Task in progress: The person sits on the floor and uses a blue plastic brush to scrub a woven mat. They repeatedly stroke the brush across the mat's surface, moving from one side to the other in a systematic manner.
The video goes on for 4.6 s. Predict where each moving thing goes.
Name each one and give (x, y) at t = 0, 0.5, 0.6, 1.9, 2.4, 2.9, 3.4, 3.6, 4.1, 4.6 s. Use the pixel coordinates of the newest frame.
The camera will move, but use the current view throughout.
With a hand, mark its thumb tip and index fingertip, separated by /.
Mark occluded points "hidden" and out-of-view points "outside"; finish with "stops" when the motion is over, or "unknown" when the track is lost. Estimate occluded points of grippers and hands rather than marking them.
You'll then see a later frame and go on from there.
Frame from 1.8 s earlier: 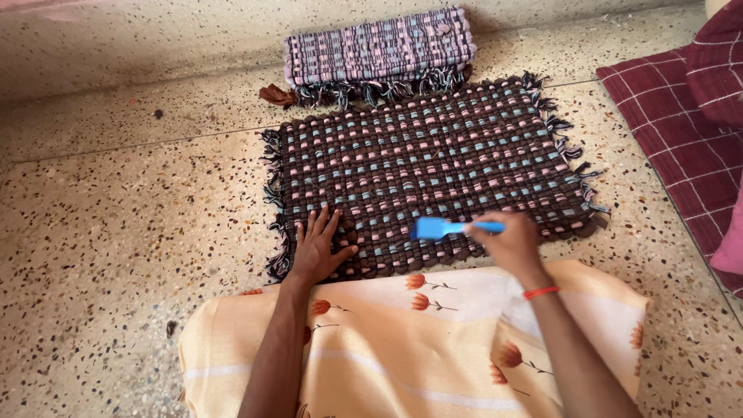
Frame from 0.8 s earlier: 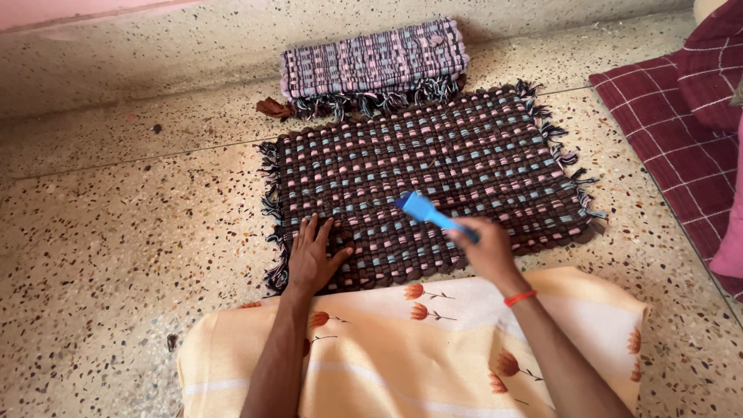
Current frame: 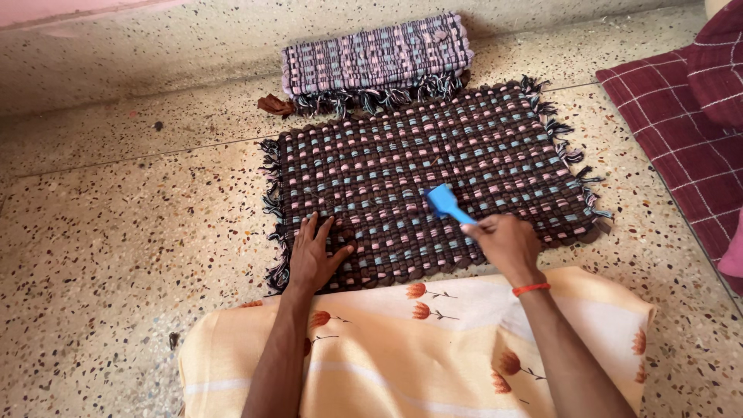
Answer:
blue plastic brush: (457, 214) (415, 229) (436, 213) (425, 213) (434, 210) (420, 218) (418, 224) (464, 197) (472, 200) (438, 219)
left hand: (351, 249)/(328, 217) (352, 247)/(323, 216) (352, 247)/(324, 215) (344, 229)/(334, 219) (321, 225)/(321, 220) (317, 226)/(317, 212) (349, 239)/(332, 212) stops
right hand: (468, 232)/(475, 236) (431, 245)/(428, 245) (453, 230)/(450, 228) (437, 230)/(440, 228) (446, 222)/(448, 223) (436, 230)/(438, 233) (431, 237)/(432, 245) (471, 212)/(476, 217) (485, 211)/(491, 221) (454, 230)/(457, 233)

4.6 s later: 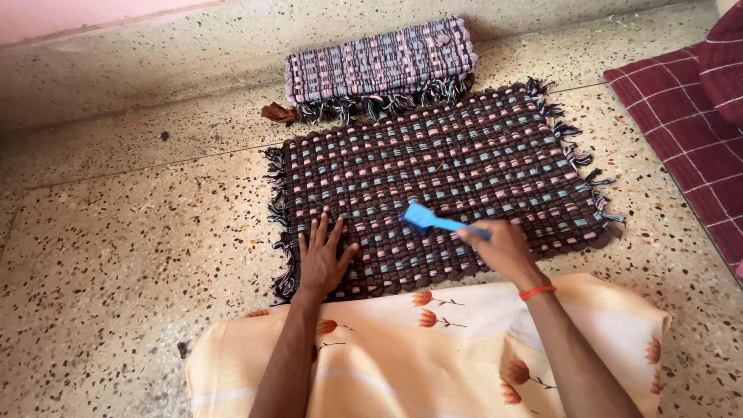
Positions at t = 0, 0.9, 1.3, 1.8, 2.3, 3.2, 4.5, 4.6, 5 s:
blue plastic brush: (445, 224) (392, 249) (413, 222) (427, 211) (405, 218) (381, 247) (440, 209) (443, 206) (454, 204)
left hand: (355, 245)/(339, 219) (353, 248)/(345, 223) (354, 247)/(340, 225) (353, 237)/(340, 212) (358, 243)/(360, 219) (333, 235)/(329, 208) (343, 228)/(330, 212) stops
right hand: (461, 235)/(464, 238) (410, 262)/(413, 268) (427, 242)/(426, 248) (438, 235)/(434, 238) (422, 238)/(420, 232) (399, 260)/(401, 263) (450, 230)/(454, 234) (452, 228)/(456, 234) (459, 224)/(459, 232)

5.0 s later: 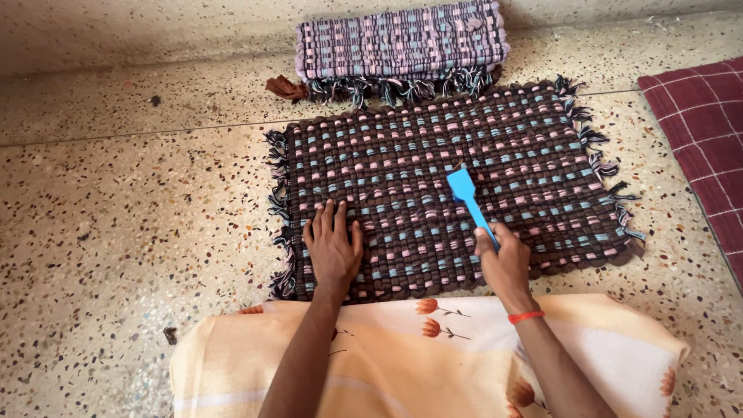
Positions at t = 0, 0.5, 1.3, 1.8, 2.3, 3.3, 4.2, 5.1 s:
blue plastic brush: (474, 208) (491, 217) (415, 230) (396, 241) (419, 254) (467, 257) (450, 271) (448, 262)
left hand: (353, 222)/(339, 204) (352, 224)/(339, 204) (349, 224)/(336, 204) (349, 226)/(337, 204) (347, 225)/(337, 204) (365, 230)/(337, 206) (363, 229)/(337, 203) (340, 224)/(315, 193)
right hand: (478, 229)/(476, 237) (510, 226)/(514, 236) (427, 253)/(428, 253) (410, 262)/(408, 259) (440, 264)/(449, 273) (478, 261)/(485, 254) (459, 271)/(465, 265) (458, 264)/(462, 260)

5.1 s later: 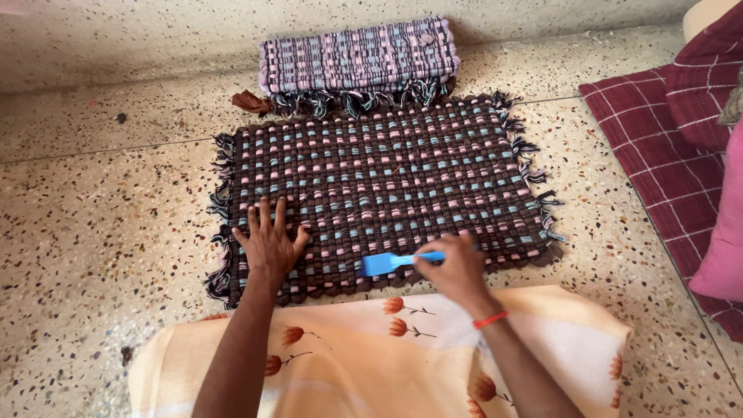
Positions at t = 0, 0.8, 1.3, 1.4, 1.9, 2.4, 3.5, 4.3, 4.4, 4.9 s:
blue plastic brush: (405, 260) (416, 256) (547, 230) (534, 226) (567, 221) (558, 220) (493, 222) (536, 197) (486, 220) (478, 217)
right hand: (415, 262)/(419, 257) (427, 252)/(428, 250) (553, 231)/(559, 225) (545, 232)/(549, 227) (577, 223)/(586, 217) (563, 219)/(572, 215) (502, 229)/(505, 223) (545, 205)/(548, 199) (500, 224)/(503, 218) (495, 219)/(502, 214)

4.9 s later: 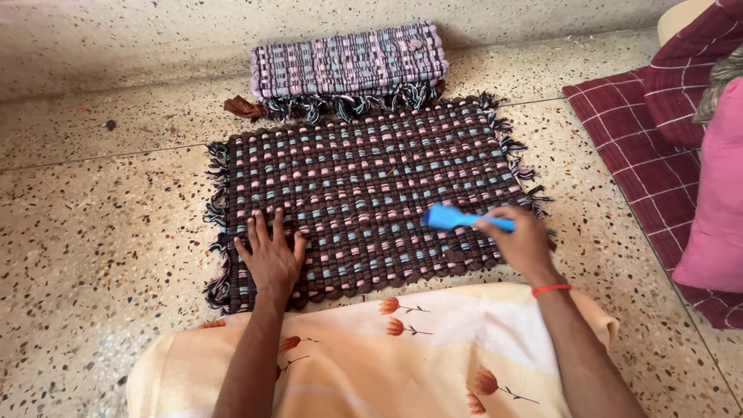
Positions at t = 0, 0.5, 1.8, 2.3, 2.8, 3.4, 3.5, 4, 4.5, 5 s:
blue plastic brush: (469, 221) (492, 210) (510, 205) (503, 208) (481, 217) (487, 209) (485, 205) (475, 208) (463, 221) (453, 224)
left hand: (298, 233)/(276, 211) (308, 243)/(284, 225) stops
right hand: (486, 222)/(492, 218) (504, 214)/(512, 217) (526, 226)/(531, 226) (515, 229)/(518, 232) (498, 234)/(500, 236) (501, 220)/(505, 221) (497, 221)/(499, 221) (490, 224)/(490, 221) (479, 233)/(475, 233) (463, 236)/(459, 237)

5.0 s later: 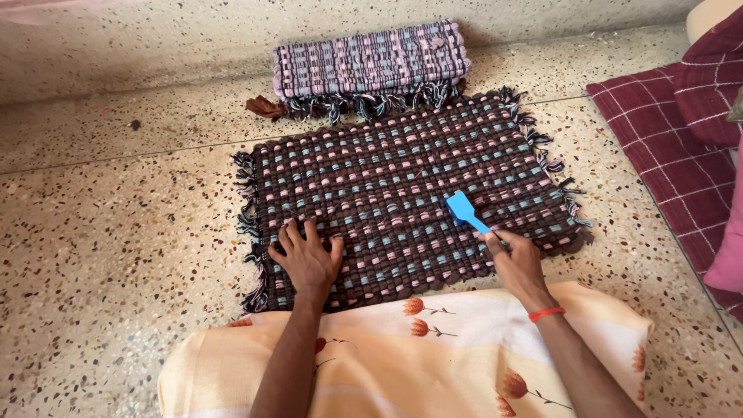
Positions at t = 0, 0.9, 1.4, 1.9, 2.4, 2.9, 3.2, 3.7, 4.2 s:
blue plastic brush: (477, 224) (434, 238) (436, 228) (417, 235) (416, 238) (423, 232) (418, 235) (417, 234) (429, 220)
left hand: (335, 239)/(308, 223) (334, 239)/(308, 223) (330, 240)/(308, 223) (381, 232)/(373, 210) (362, 227)/(363, 222) (372, 234)/(369, 229) (384, 238)/(380, 235) (380, 235)/(382, 236) (226, 225)/(229, 221)
right hand: (489, 236)/(483, 237) (443, 247)/(445, 237) (445, 236)/(446, 228) (447, 242)/(430, 253) (449, 244)/(429, 254) (451, 240)/(433, 249) (446, 243)/(428, 251) (448, 243)/(429, 250) (459, 233)/(439, 236)

